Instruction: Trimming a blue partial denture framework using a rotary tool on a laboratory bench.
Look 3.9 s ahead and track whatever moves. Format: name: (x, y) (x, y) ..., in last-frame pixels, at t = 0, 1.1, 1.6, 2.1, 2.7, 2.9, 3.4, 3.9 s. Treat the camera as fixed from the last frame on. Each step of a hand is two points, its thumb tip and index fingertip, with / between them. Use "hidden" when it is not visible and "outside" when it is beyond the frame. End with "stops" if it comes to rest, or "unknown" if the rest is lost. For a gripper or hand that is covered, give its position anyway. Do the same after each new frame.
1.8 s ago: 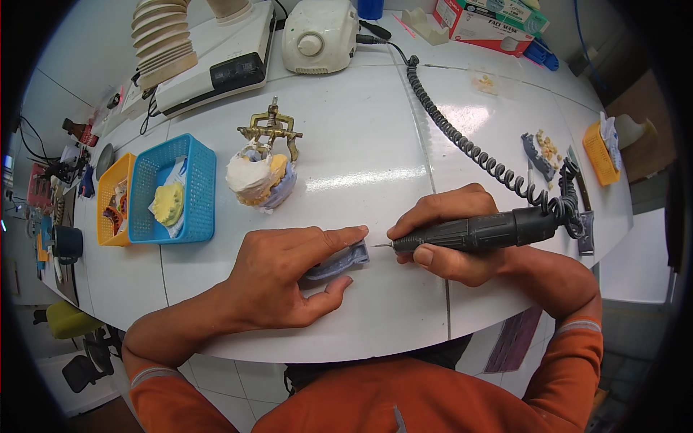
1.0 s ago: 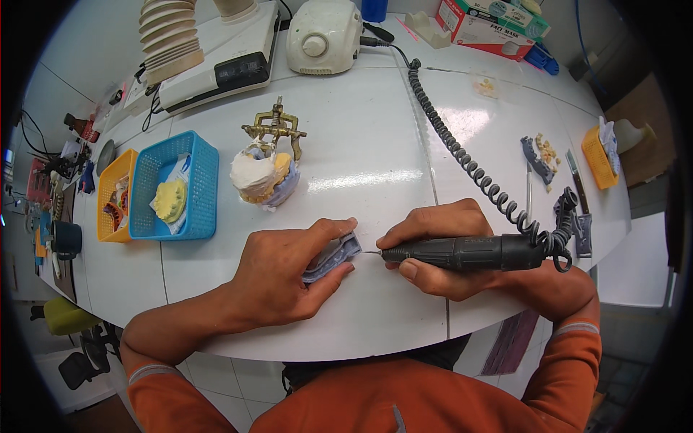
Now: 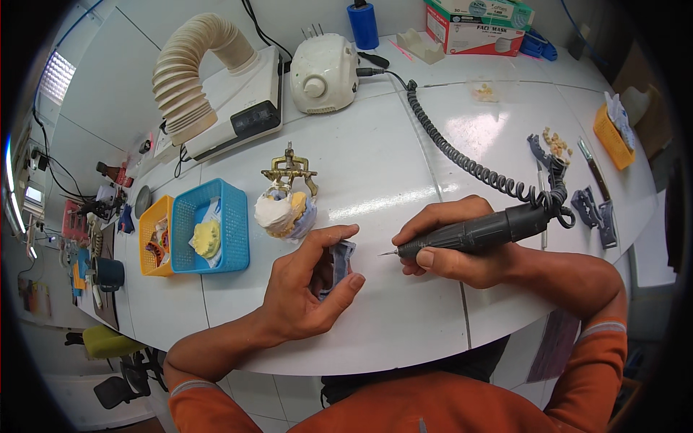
blue curved denture framework: (340, 267) (372, 302) stops
black rotary handpiece with coiled cord: (474, 234) (462, 272) (459, 274) (458, 281) stops
left hand: (358, 280)/(350, 231) (360, 295)/(360, 267) stops
right hand: (420, 257)/(400, 241) (411, 287)/(392, 266) (406, 287)/(386, 268) stops

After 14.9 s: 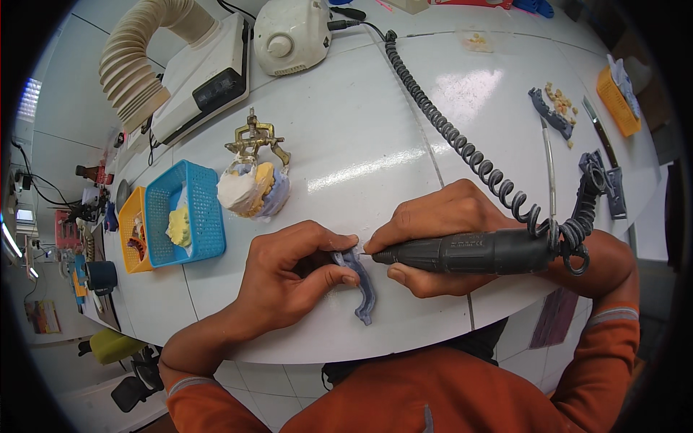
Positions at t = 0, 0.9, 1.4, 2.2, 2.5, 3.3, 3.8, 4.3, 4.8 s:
blue curved denture framework: (366, 285) (366, 283) (349, 267) (331, 227) (331, 231) (332, 245) (337, 251) (336, 247) (341, 254)
black rotary handpiece with coiled cord: (462, 253) (460, 250) (472, 170) (465, 140) (465, 135) (470, 157) (471, 172) (473, 180) (475, 216)
left hand: (352, 273)/(351, 245) (351, 273)/(350, 245) (343, 259)/(323, 228) (321, 242)/(324, 224) (329, 249)/(322, 214) (337, 249)/(344, 214) (351, 258)/(352, 221) (350, 255)/(342, 226) (352, 267)/(349, 245)
right hand: (401, 271)/(375, 248) (400, 270)/(373, 247) (416, 199)/(384, 190) (411, 163)/(382, 163) (412, 161)/(381, 160) (416, 183)/(390, 179) (417, 202)/(392, 191) (416, 208)/(392, 198) (415, 244)/(390, 218)

